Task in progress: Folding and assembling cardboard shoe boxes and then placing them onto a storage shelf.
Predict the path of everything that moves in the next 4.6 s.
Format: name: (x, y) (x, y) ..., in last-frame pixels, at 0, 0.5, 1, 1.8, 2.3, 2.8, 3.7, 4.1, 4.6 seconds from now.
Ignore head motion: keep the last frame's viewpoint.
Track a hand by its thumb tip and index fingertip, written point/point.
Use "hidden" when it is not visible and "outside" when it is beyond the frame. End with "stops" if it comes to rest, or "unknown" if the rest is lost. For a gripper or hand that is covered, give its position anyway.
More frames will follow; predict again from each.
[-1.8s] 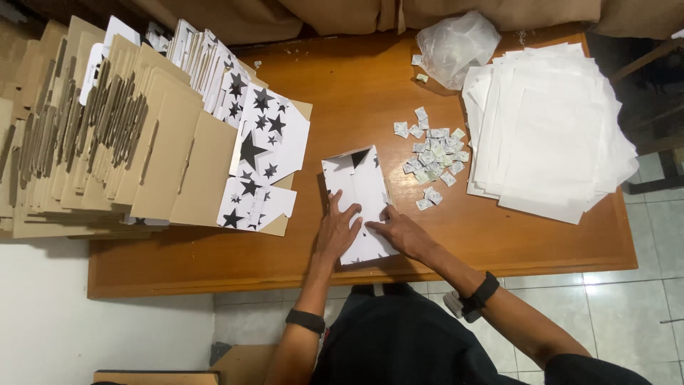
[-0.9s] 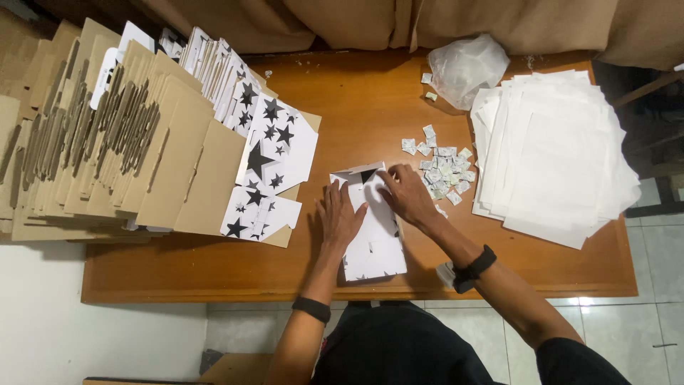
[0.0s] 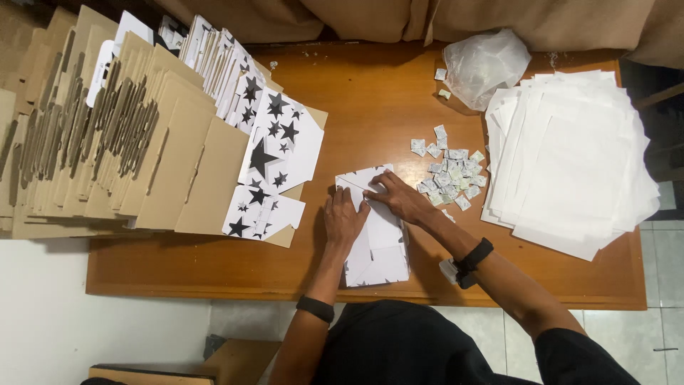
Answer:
white shoe box with black stars: (371, 227) (373, 227) (372, 227) (371, 189) (365, 200) (364, 199) (368, 176) (360, 200) (364, 209)
left hand: (362, 202)/(346, 190) (359, 210)/(341, 198) (352, 214)/(330, 201) (363, 216)/(333, 187) (373, 216)/(320, 180) (371, 214)/(322, 180) (365, 218)/(362, 200) (359, 234)/(358, 213) (368, 246)/(355, 227)
right hand: (394, 201)/(365, 192) (390, 204)/(395, 185) (393, 214)/(403, 188) (396, 222)/(414, 182) (388, 276)/(396, 208) (391, 239)/(397, 238) (393, 235)/(404, 198) (404, 236)/(413, 205) (419, 209)/(418, 208)

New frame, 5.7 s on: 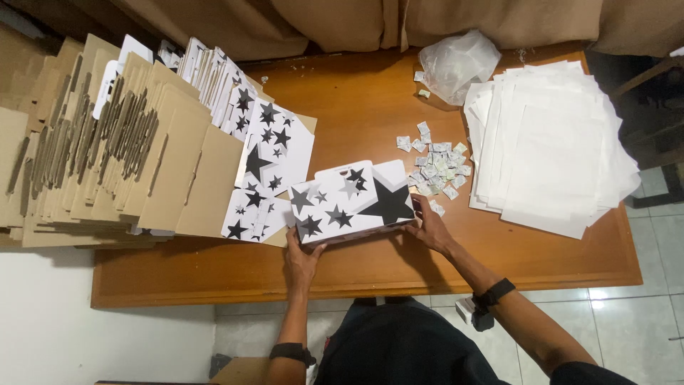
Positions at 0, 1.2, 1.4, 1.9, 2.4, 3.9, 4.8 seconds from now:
white shoe box with black stars: (353, 203) (358, 197) (362, 196) (368, 188) (368, 192) (348, 199) (354, 182)
left hand: (325, 247)/(296, 228) (366, 268)/(363, 242) (369, 262)/(376, 232) (340, 211)/(325, 197) (347, 230)/(337, 241) (313, 242)/(298, 226) (480, 234)/(468, 202)
right hand: (402, 227)/(410, 196) (369, 259)/(391, 202) (376, 271)/(399, 199) (411, 227)/(410, 203) (417, 185)/(437, 167) (393, 214)/(403, 184) (542, 243)/(569, 222)

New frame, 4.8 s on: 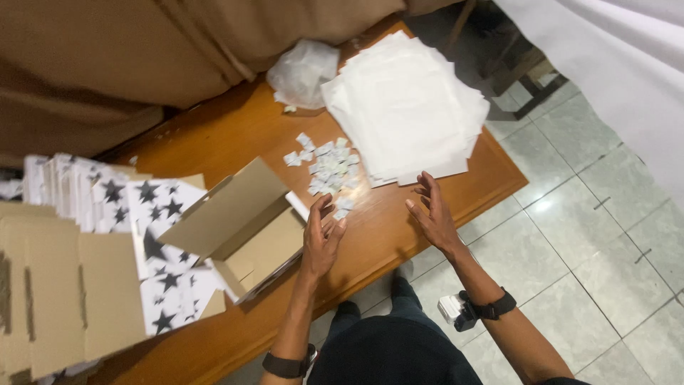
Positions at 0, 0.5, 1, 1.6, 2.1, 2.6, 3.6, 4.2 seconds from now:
white tissue paper sheet: (420, 126) (420, 126) (418, 113) (412, 121) (409, 124) (373, 116) (310, 246) (287, 241)
left hand: (343, 222)/(328, 197) (429, 144)/(409, 130) (413, 112)/(392, 107) (398, 112)/(382, 101) (403, 110)/(394, 106) (386, 117)/(372, 104) (243, 292)/(237, 277) (222, 290)/(223, 286)
right hand: (408, 201)/(424, 173) (476, 145)/(485, 125) (461, 98)/(470, 85) (447, 98)/(461, 79) (453, 104)/(462, 92) (444, 122)/(429, 115) (340, 204)/(327, 187) (323, 208)/(326, 206)

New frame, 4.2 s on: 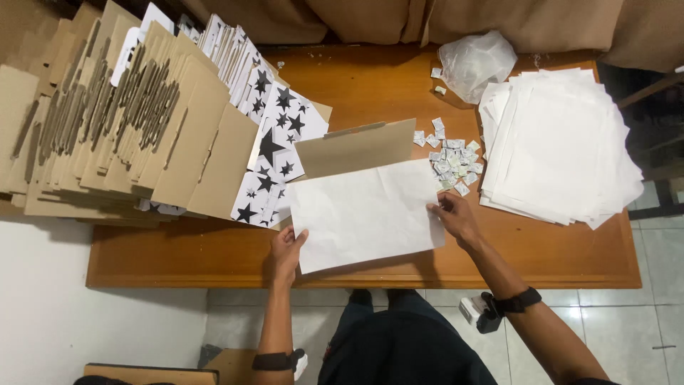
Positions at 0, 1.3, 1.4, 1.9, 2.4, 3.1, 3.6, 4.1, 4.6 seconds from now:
white tissue paper sheet: (366, 215) (361, 203) (361, 202) (359, 204) (359, 201) (357, 201) (358, 202) (365, 202) (365, 202)
left hand: (306, 231)/(305, 227) (347, 220)/(346, 202) (344, 218)/(345, 200) (340, 212)/(345, 191) (342, 219)/(345, 183) (351, 227)/(357, 226) (362, 227)/(357, 230) (378, 198)/(369, 179) (442, 227)/(435, 199)
right hand: (429, 206)/(430, 206) (382, 211)/(370, 197) (382, 210)/(370, 191) (380, 204)/(371, 186) (381, 200)/(372, 180) (376, 214)/(370, 211) (381, 226)/(374, 224) (405, 196)/(407, 169) (463, 225)/(474, 200)

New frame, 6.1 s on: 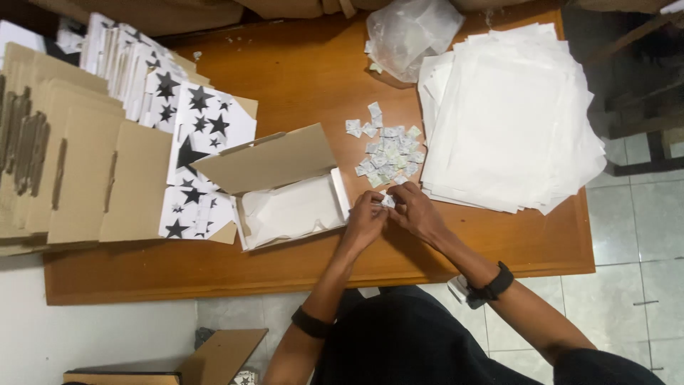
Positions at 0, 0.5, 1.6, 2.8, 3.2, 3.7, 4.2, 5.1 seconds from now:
small silica gel packet: (387, 200) (304, 218) hidden hidden hidden hidden hidden hidden
left hand: (385, 210)/(380, 198) (303, 220)/(299, 215) (210, 155)/(202, 138) (238, 217)/(235, 206) (242, 232)/(239, 221) (254, 245)/(251, 231) (261, 248)/(260, 235) (262, 251)/(264, 240)
right hand: (389, 211)/(390, 193) (306, 228)/(300, 213) (269, 159)/(265, 135) (296, 249)/(283, 233) (308, 251)/(288, 233) (284, 243)/(278, 222) (297, 240)/(288, 231) (304, 242)/(290, 233)

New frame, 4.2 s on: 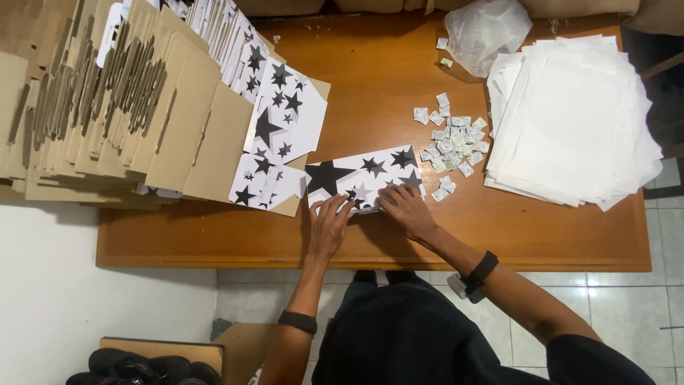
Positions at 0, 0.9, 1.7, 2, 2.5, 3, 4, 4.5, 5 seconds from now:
white shoe box with black stars: (363, 181) (362, 182) (362, 183) (361, 183) (362, 183) (362, 184) (356, 184) (356, 227) outside
left hand: (351, 216)/(352, 202) (350, 220)/(353, 209) (360, 217)/(358, 207) (359, 218)/(358, 208) (359, 217)/(359, 209) (366, 219)/(362, 209) (417, 239)/(385, 222) (379, 269)/(344, 265) outside
right hand: (388, 210)/(380, 201) (392, 213)/(379, 204) (389, 223)/(371, 212) (383, 222)/(369, 211) (390, 224)/(370, 209) (380, 218)/(374, 207) (423, 181)/(411, 159) (412, 236)/(395, 203) (351, 365)/(315, 331)

